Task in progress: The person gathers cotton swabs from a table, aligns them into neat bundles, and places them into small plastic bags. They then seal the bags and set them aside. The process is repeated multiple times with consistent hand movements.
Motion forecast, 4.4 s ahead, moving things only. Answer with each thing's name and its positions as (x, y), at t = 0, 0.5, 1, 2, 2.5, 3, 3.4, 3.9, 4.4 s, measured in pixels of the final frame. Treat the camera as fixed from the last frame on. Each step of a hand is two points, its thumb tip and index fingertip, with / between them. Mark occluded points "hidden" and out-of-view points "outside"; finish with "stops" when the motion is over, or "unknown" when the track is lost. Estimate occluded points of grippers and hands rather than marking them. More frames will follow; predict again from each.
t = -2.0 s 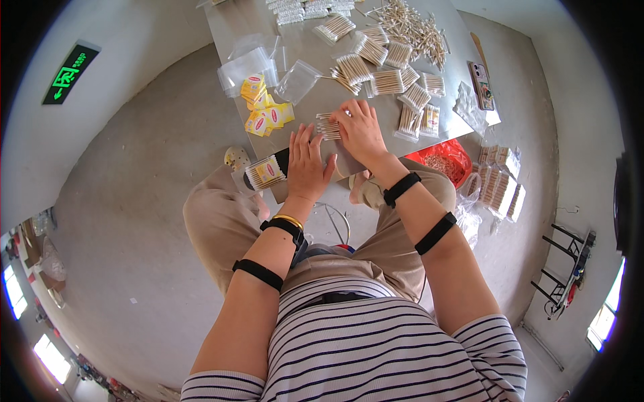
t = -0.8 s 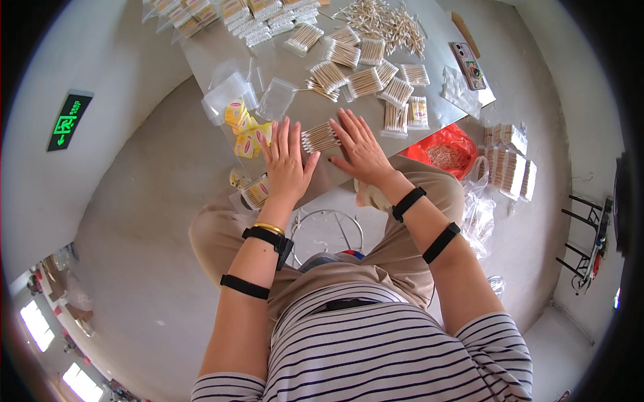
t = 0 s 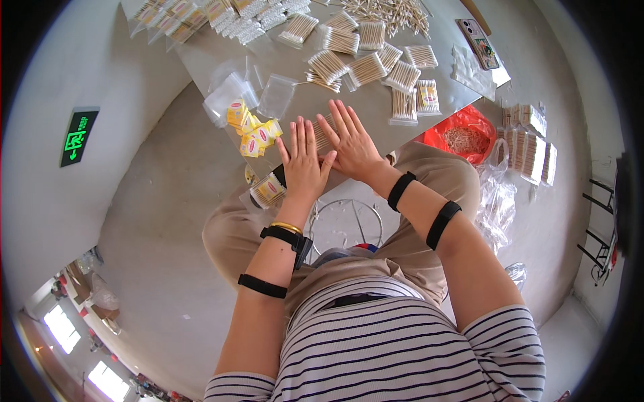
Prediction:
aligned bunch of cotton swabs: (322, 138) (319, 132) (308, 147) (287, 175) (294, 174) hidden hidden hidden hidden
left hand: (333, 151)/(304, 121) (249, 184)/(232, 175) (248, 174)/(260, 174) (233, 188)/(254, 183) (254, 182)/(268, 186) (259, 181)/(273, 182) (238, 197)/(246, 198) (306, 160)/(300, 153) (329, 93)/(328, 68)

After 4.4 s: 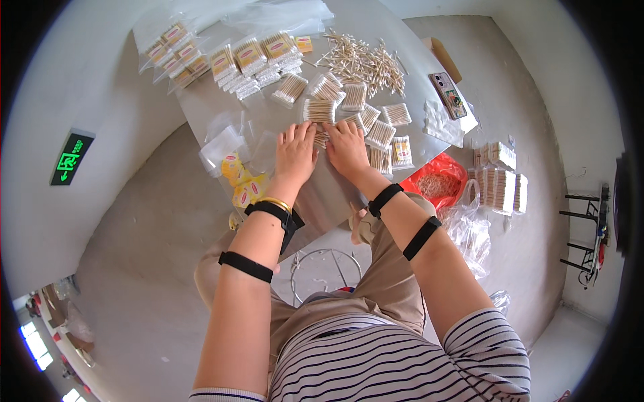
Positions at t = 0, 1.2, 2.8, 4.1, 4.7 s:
small loose bunch of cotton swabs: (321, 136) (310, 165) (308, 164) (304, 175) (303, 175)
left hand: (315, 150)/(315, 126) (316, 198)/(300, 166) (312, 169)/(282, 147) (285, 172)/(282, 169) (281, 167)/(277, 166)
right hand: (330, 143)/(326, 125) (317, 143)/(310, 142) stops

